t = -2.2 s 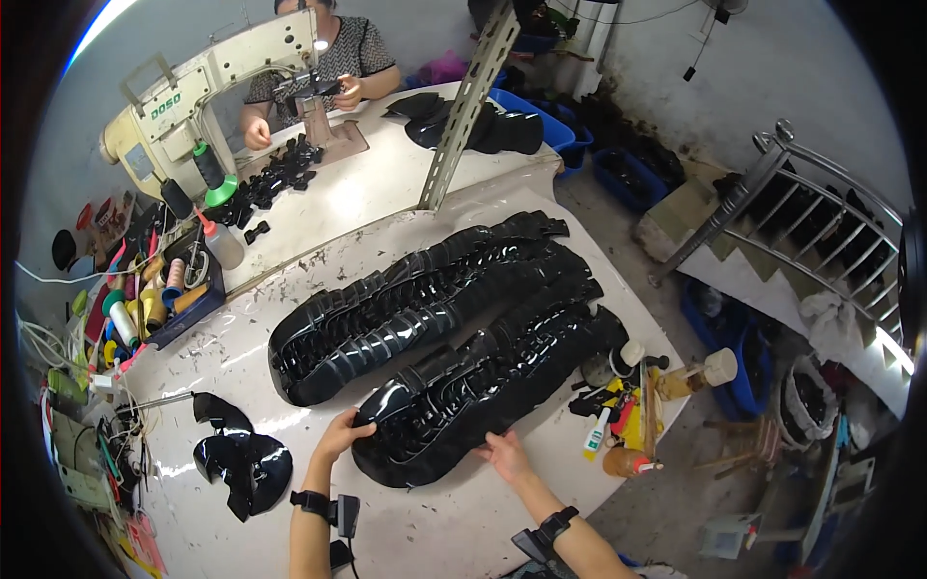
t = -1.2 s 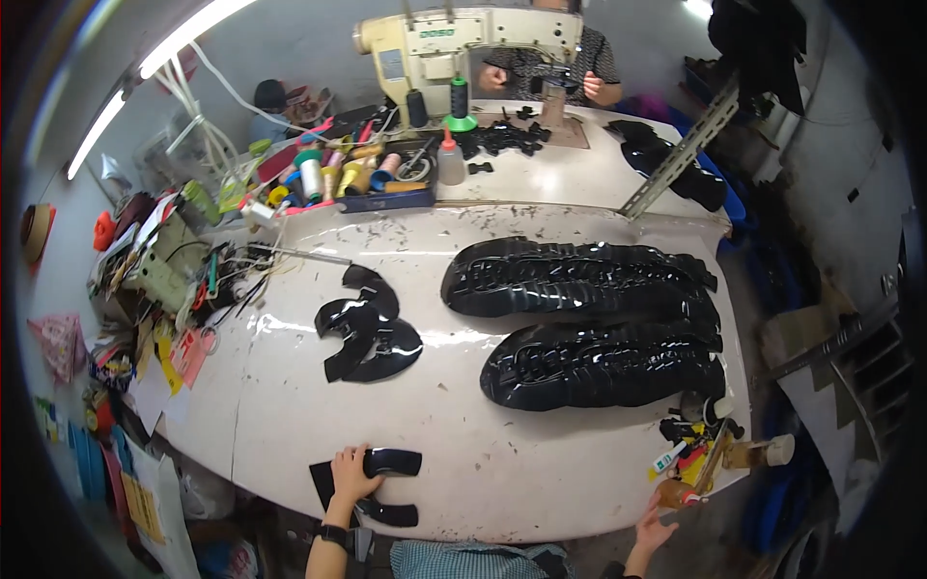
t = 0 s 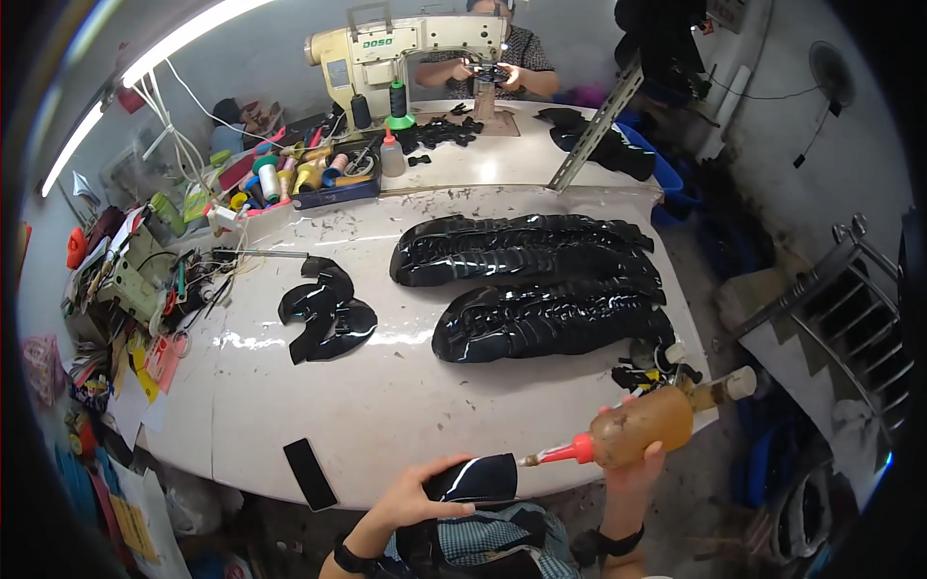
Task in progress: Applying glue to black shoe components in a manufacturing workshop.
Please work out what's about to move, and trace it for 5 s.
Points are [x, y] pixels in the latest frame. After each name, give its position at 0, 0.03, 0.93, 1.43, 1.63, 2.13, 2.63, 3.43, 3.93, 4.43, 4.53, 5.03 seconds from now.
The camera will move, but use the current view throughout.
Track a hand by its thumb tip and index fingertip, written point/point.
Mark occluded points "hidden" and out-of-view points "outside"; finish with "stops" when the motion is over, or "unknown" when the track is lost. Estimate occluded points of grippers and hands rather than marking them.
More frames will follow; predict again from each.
amber glue bottle with red nozzle: [634, 428] [633, 429] [633, 436] [639, 447] [638, 451] [630, 469] [667, 444] [619, 454] [631, 467] [631, 478] [628, 482] [643, 450]
U-shaped glossy black shoe piece: [461, 485] [461, 486] [469, 494] [468, 491] [466, 491] [463, 488] [443, 464] [432, 442] [430, 435] [426, 432] [426, 431] [454, 472]
left hand: [471, 506]/[473, 460] [471, 508]/[472, 462] [473, 521]/[475, 470] [477, 519]/[477, 467] [476, 518]/[475, 468] [473, 515]/[472, 464] [456, 494]/[455, 442] [450, 464]/[442, 415] [445, 460]/[440, 410] [443, 455]/[438, 409] [442, 455]/[437, 408] [475, 438]/[461, 405]
right hand: [660, 450]/[645, 394] [658, 449]/[645, 394] [644, 459]/[651, 397] [645, 474]/[653, 406] [641, 482]/[655, 412] [638, 500]/[645, 425] [677, 468]/[678, 412] [628, 480]/[627, 411] [641, 499]/[642, 423] [641, 506]/[644, 435] [636, 510]/[640, 438] [675, 449]/[650, 421]

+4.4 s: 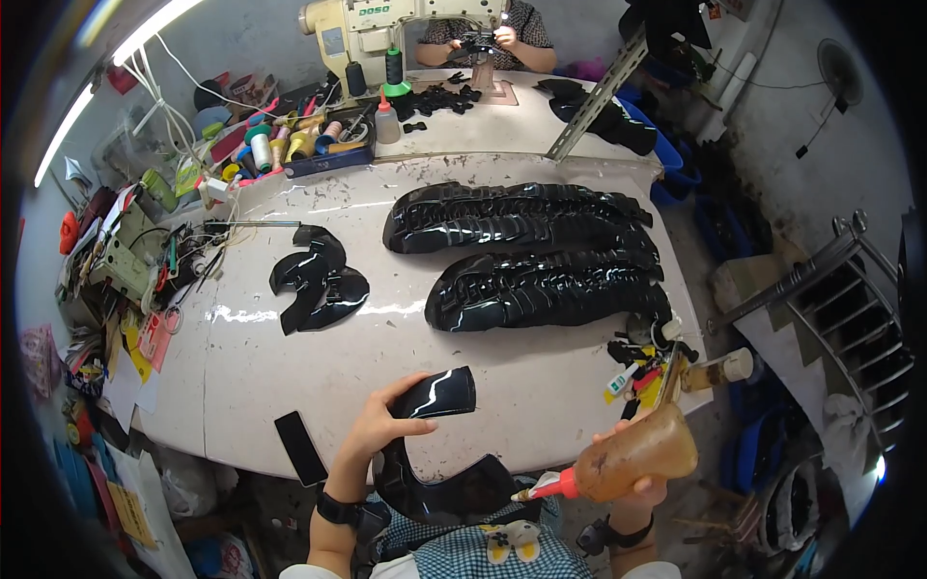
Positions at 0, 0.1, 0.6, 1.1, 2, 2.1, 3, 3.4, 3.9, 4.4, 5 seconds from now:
amber glue bottle with red nozzle: [629, 456] [626, 460] [639, 426] [623, 411] [559, 372] [557, 372] [575, 387] [574, 390] [588, 414] [607, 438] [611, 425]
U-shaped glossy black shoe piece: [417, 402] [418, 402] [447, 445] [446, 424] stops
small bunch of curved black shoe pieces: [320, 282] [320, 282] [320, 282] [320, 282] [325, 308] [321, 315] [252, 284] [331, 402] [329, 406] [335, 434] [350, 438]
left hand: [434, 427]/[430, 379] [434, 428]/[429, 378] [468, 410]/[454, 376] [338, 327]/[311, 306] [318, 351]/[320, 320] [305, 357]/[314, 324] [273, 326]/[248, 307] [354, 417]/[342, 419] [348, 404]/[346, 369] [350, 419]/[339, 396] [324, 424]/[303, 403]
right hand: [639, 486]/[643, 411] [634, 490]/[638, 414] [673, 428]/[647, 398] [650, 402]/[630, 386] [584, 357]/[565, 355] [582, 355]/[564, 353] [608, 381]/[580, 370] [609, 382]/[578, 373] [624, 406]/[586, 385] [640, 432]/[605, 407] [644, 419]/[614, 395]

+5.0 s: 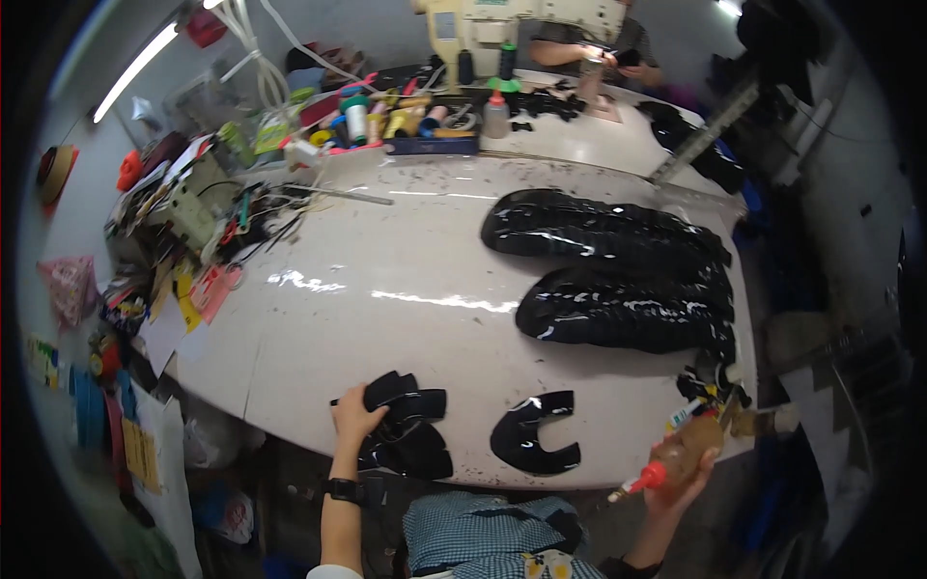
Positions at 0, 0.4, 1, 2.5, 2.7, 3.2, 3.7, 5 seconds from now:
amber glue bottle with red nozzle: [681, 455] [698, 450] [720, 464] [719, 497] [712, 505] [735, 482] [720, 495] [721, 515]
U-shaped glossy black shoe piece: [382, 391] [458, 434] [557, 497] [568, 508] [570, 507] [560, 476] [564, 465] [562, 453]
left hand: [385, 411]/[366, 386] [470, 456]/[460, 406] [560, 531]/[573, 473] [574, 543]/[588, 484] [574, 543]/[588, 482] [566, 510]/[572, 446] [569, 499]/[577, 436] [565, 488]/[566, 422]
right hand: [712, 454]/[689, 427] [730, 457]/[710, 422] [741, 484]/[733, 431] [733, 521]/[731, 460] [723, 531]/[725, 466] [765, 495]/[745, 448] [739, 514]/[729, 456] [731, 534]/[735, 476]

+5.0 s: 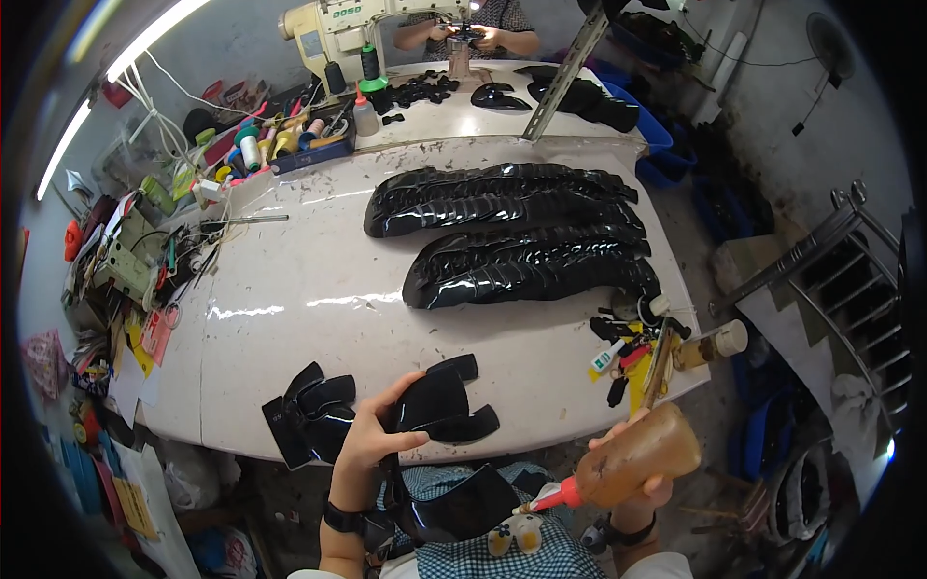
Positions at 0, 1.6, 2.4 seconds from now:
amber glue bottle with red nozzle: [633, 459] [650, 442] [645, 428]
U-shaped glossy black shoe piece: [423, 407] [427, 385] [419, 403]
left hand: [428, 440]/[423, 375] [438, 390]/[441, 358] [388, 388]/[377, 367]
right hand: [651, 482]/[645, 410] [675, 435]/[649, 420] [670, 418]/[641, 407]

